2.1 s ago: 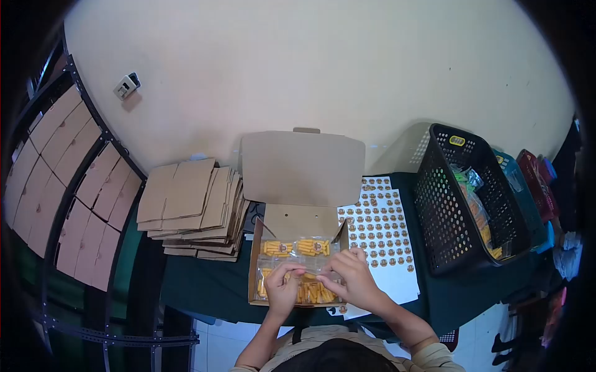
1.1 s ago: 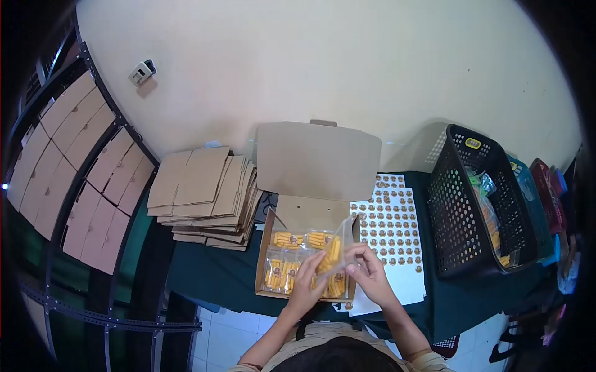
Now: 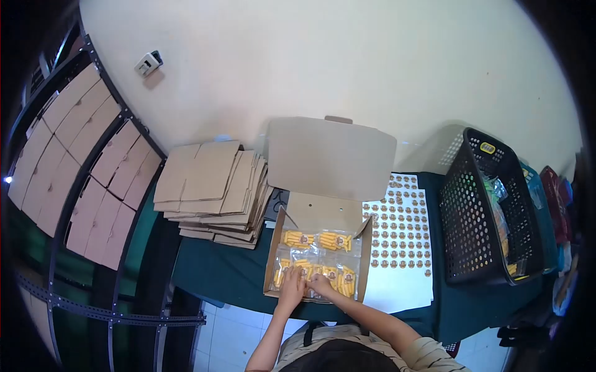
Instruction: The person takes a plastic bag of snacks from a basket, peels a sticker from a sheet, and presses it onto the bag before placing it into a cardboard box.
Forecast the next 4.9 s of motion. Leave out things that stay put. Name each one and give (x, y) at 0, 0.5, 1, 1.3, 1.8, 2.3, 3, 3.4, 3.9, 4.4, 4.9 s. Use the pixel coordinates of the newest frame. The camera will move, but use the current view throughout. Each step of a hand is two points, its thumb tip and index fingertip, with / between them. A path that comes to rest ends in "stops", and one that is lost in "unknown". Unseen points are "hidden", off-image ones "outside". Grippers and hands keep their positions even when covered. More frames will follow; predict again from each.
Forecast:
clear bag of yellow snack sticks: hidden hidden hidden (505, 249) (505, 249) (504, 248) (535, 207) (485, 236) (446, 243) (386, 238) (364, 232)
left hand: (303, 279)/(299, 268) (312, 283)/(302, 268) (306, 285)/(299, 269) (323, 274)/(307, 255) (414, 262)/(411, 242) (404, 263)/(401, 250) (428, 264)/(425, 255) (462, 263)/(454, 251) (444, 263)/(436, 256) (393, 251)/(381, 245) (369, 246)/(359, 239)
right hand: (302, 282)/(310, 285) (313, 286)/(314, 285) (317, 286)/(319, 282) (438, 261)/(435, 253) (548, 249)/(547, 246) (500, 254)/(502, 241) (549, 221)/(546, 210) (502, 255)/(497, 242) (470, 263)/(464, 250) (431, 275)/(431, 269) (425, 274)/(430, 272)

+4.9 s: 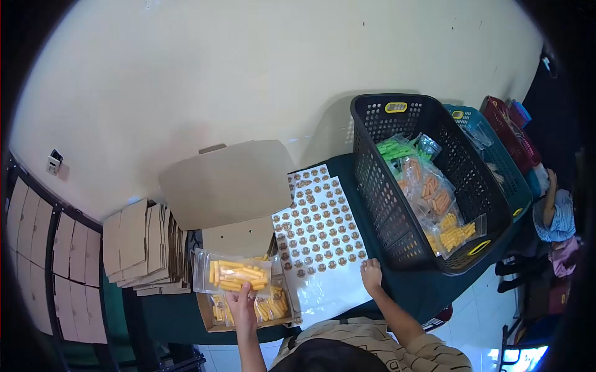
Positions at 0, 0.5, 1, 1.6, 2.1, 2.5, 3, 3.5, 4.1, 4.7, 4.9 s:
clear bag of yellow snack sticks: (234, 273) (227, 276) (206, 294) (199, 300) (195, 300) (194, 297) (194, 291) (190, 296) (194, 293) (224, 288) (219, 292)
small round logo sticker: (365, 264) (365, 264) (365, 264) (365, 264) (365, 264) hidden hidden hidden (365, 262) (329, 264) (283, 276)
left hand: (244, 284)/(237, 278) (239, 288)/(229, 279) (216, 303)/(208, 294) (211, 311)/(204, 301) (208, 310)/(199, 300) (206, 307)/(197, 296) (207, 302)/(196, 291) (201, 305)/(190, 295) (206, 304)/(197, 294) (223, 299)/(223, 291) (222, 300)/(224, 290)
right hand: (361, 267)/(367, 263) (363, 263)/(367, 262) (364, 263)/(367, 262) (363, 265)/(366, 265) (363, 263)/(367, 264) (363, 263)/(367, 264) (363, 264)/(367, 264) (364, 263)/(367, 263) (365, 262)/(367, 264) (335, 261)/(332, 259) (284, 282)/(282, 271)

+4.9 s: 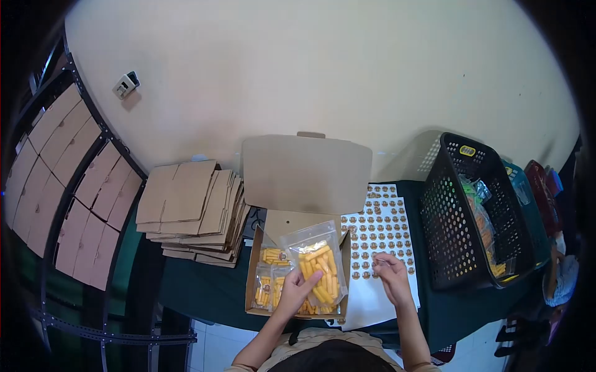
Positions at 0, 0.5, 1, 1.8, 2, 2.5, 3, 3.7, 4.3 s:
small round logo sticker: (379, 262) (329, 279) (320, 274) (318, 270) (319, 270) (316, 269) (314, 268) (318, 274) (323, 273)
left hand: (319, 274)/(319, 265) (312, 272)/(311, 258) (311, 274)/(306, 256) (313, 271)/(304, 251) (312, 272)/(304, 252) (313, 272)/(305, 252) (307, 269)/(305, 254) (312, 280)/(314, 267) (316, 276)/(317, 268)
right hand: (379, 268)/(378, 257) (337, 280)/(338, 272) (325, 275)/(332, 269) (324, 270)/(330, 264) (323, 269)/(329, 264) unknown

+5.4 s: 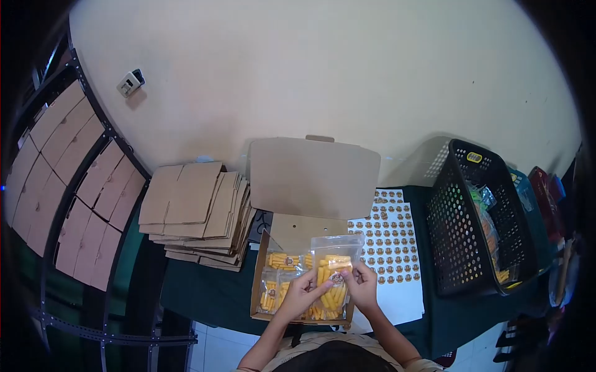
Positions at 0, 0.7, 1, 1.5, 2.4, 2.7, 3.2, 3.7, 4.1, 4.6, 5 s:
clear bag of yellow snack sticks: (334, 272) (336, 275) (341, 280) (327, 287) (314, 290) (324, 294) (326, 285) (331, 283) (319, 286) (323, 273) (315, 266)
small round logo sticker: (337, 277) (337, 279) (342, 283) (328, 290) (307, 297) (321, 300) (322, 289) hidden hidden hidden (320, 272)
left hand: (329, 284)/(324, 283) (329, 282)/(327, 277) (335, 290)/(333, 285) (304, 266)/(308, 266) (295, 269)/(294, 270) (311, 281)/(310, 278) (310, 269)/(305, 264) (319, 280)/(324, 275) (303, 272)/(303, 273) (313, 271)/(302, 254) (316, 281)/(308, 259)
right hand: (338, 274)/(342, 264) (338, 284)/(341, 269) (343, 283)/(347, 275) (330, 290)/(337, 276) (339, 285)/(343, 283) (347, 286)/(351, 283) (348, 275)/(351, 277) (338, 282)/(345, 271) (329, 290)/(337, 287) (342, 279)/(345, 281) (333, 282)/(344, 253)

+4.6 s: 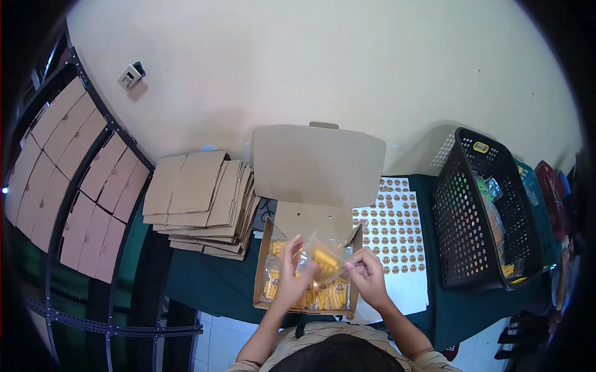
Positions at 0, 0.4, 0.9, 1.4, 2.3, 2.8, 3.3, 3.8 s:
clear bag of yellow snack sticks: (325, 260) (317, 254) (311, 285) (307, 287) (354, 293) stops
clear bag of yellow snack sticks: hidden hidden hidden hidden (514, 264) (514, 264) (494, 273) (515, 232)
small round logo sticker: hidden (322, 260) (312, 283) (306, 284) (357, 289) stops
left hand: (315, 259)/(305, 241) (318, 270)/(311, 246) (296, 284)/(279, 267) (291, 291)/(278, 275) (296, 290)/(281, 272) (374, 290)/(371, 273) (366, 295)/(361, 285) (374, 293)/(371, 285)
right hand: (345, 268)/(348, 270) (336, 271)/(348, 240) (310, 287)/(311, 283) (304, 293)/(321, 277) (423, 271)/(420, 262) (532, 247)/(532, 240) (495, 268)/(488, 255) (524, 230)/(525, 226)

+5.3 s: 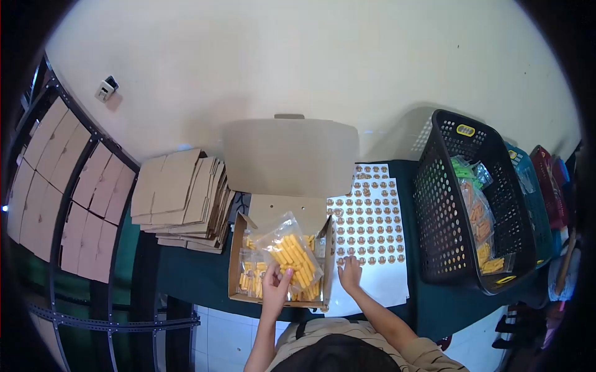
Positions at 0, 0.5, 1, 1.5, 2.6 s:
clear bag of yellow snack sticks: (290, 253) (272, 254) (258, 257) (261, 252) (282, 260)
small round logo sticker: (341, 261) (341, 261) (340, 261) (344, 263) (288, 272)
left hand: (290, 270)/(288, 266) (270, 270)/(269, 264) (256, 274)/(254, 267) (258, 270)/(257, 264) (274, 272)/(272, 259)
right hand: (340, 268)/(344, 261) (339, 265)/(344, 262) (341, 267)/(342, 265) (344, 265)/(347, 264) (297, 273)/(295, 265)

